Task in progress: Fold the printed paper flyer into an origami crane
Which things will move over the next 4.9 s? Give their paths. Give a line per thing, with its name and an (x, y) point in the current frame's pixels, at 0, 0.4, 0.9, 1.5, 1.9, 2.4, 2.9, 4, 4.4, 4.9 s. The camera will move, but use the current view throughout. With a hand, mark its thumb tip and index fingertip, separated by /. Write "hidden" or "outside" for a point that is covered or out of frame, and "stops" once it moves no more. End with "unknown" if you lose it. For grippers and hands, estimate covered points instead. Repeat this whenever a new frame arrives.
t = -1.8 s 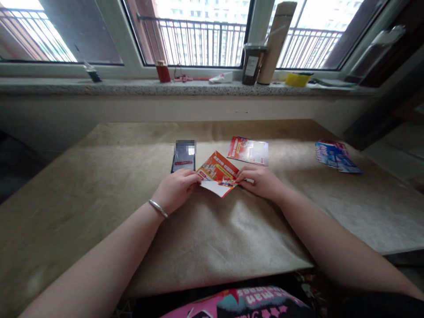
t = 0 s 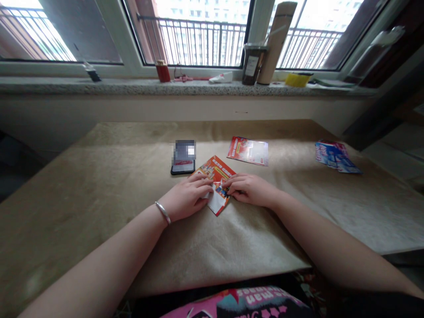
left hand: (207, 199)/(214, 195) (209, 203)/(216, 193) (213, 197)/(213, 198) (206, 190)/(205, 193) (204, 189)/(202, 191) (203, 186)/(201, 187) (203, 185)/(200, 187) (202, 187)/(202, 188) (203, 188)/(202, 188) (208, 191)/(208, 188)
right hand: (233, 194)/(228, 199) (232, 194)/(228, 197) (228, 194)/(226, 198) (227, 193)/(226, 195) (228, 190)/(220, 190) (225, 189)/(217, 188) stops

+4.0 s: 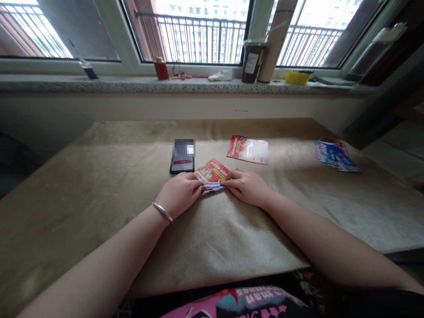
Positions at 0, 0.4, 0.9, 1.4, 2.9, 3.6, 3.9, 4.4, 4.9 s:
left hand: (203, 186)/(203, 187) (204, 187)/(203, 187) (208, 190)/(209, 187) (209, 192)/(210, 187) (215, 198)/(215, 185) (216, 202)/(219, 185) (215, 204)/(222, 189) stops
right hand: (227, 186)/(220, 186) (227, 187)/(219, 185) (226, 186)/(219, 185) (225, 185)/(219, 184) (232, 185)/(228, 187) (228, 188)/(224, 190) stops

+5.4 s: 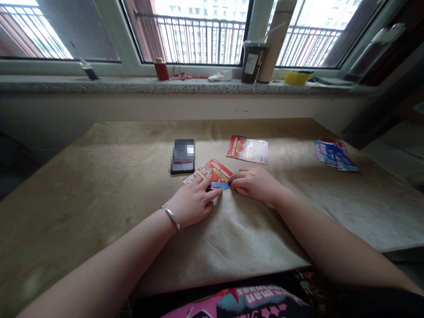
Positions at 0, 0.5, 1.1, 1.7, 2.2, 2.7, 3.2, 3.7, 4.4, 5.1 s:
left hand: (213, 201)/(221, 192) (213, 202)/(221, 193) (213, 202)/(221, 193) (213, 201)/(221, 193) (213, 201)/(221, 193) (213, 201)/(222, 193) (214, 202)/(222, 193) (215, 200)/(222, 192) (213, 198)/(216, 195) (209, 197)/(211, 199)
right hand: (235, 187)/(232, 190) (243, 184)/(239, 188) (249, 183)/(246, 187) (241, 181)/(240, 178) (245, 181)/(239, 175) (246, 178)/(240, 172) (232, 190)/(225, 194) (228, 191)/(226, 193) (227, 191)/(224, 193) (230, 191)/(227, 195)

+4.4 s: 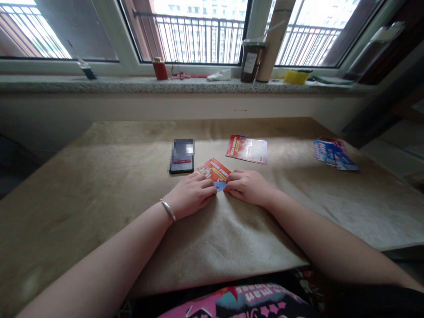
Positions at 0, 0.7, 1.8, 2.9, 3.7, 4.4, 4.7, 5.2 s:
colorful printed paper flyer: (214, 174) (214, 176) (215, 178) (217, 178) (219, 178) (225, 180) (227, 183) (226, 191)
left hand: (213, 196)/(216, 194) (208, 195)/(211, 198) (200, 199)/(201, 204) (205, 198)/(208, 202) (203, 198)/(200, 203) (210, 193)/(221, 195) (209, 190)/(221, 194) (210, 191)/(216, 184)
right hand: (227, 190)/(224, 191) (230, 189)/(227, 193) (233, 190)/(230, 193) (238, 188)/(236, 191) (254, 184)/(250, 188) (240, 178)/(232, 171) (238, 182)/(230, 165) (239, 179)/(232, 180)

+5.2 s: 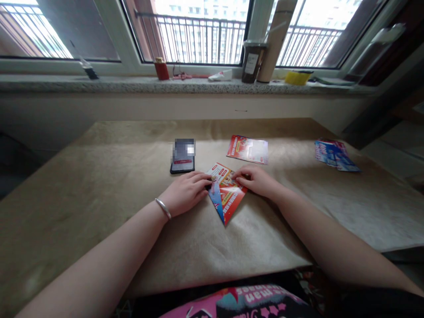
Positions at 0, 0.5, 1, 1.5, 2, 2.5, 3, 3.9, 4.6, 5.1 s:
colorful printed paper flyer: (225, 191) (224, 169) (223, 170) (225, 172) (228, 176) (231, 174) (232, 175) (231, 176) (228, 177) (226, 178)
left hand: (209, 191)/(215, 184) (210, 197)/(216, 178) (210, 200)/(214, 182) (210, 203)/(218, 183) (216, 210)/(224, 186) (215, 208)/(220, 183) (214, 207)/(220, 185) (216, 208)/(223, 186) (213, 207)/(222, 190) (214, 204)/(222, 189)
right hand: (237, 179)/(231, 181) (233, 182)/(231, 165) (235, 184)/(233, 184) (236, 184)/(235, 185) (237, 175)/(239, 178) (240, 172)/(241, 173) (241, 172)/(244, 173) (233, 173)/(235, 172) (226, 183)/(229, 182) (224, 182)/(229, 180)

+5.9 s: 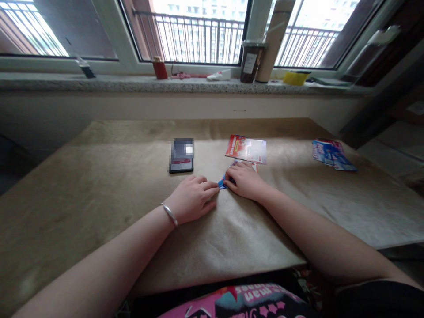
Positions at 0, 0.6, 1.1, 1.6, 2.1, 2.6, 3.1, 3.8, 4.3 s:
left hand: (216, 203)/(221, 192) (213, 199)/(217, 196) (207, 194)/(214, 191) (212, 202)/(219, 193) (214, 203)/(218, 194) (215, 204)/(222, 192) (215, 203)/(222, 191) (214, 202)/(219, 193) (212, 199)/(215, 196)
right hand: (224, 182)/(228, 181) (223, 183)/(228, 181) (224, 184)/(229, 182) (221, 188)/(221, 187) (228, 186)/(222, 188) (234, 182)/(227, 187) (228, 187)/(221, 190) stops

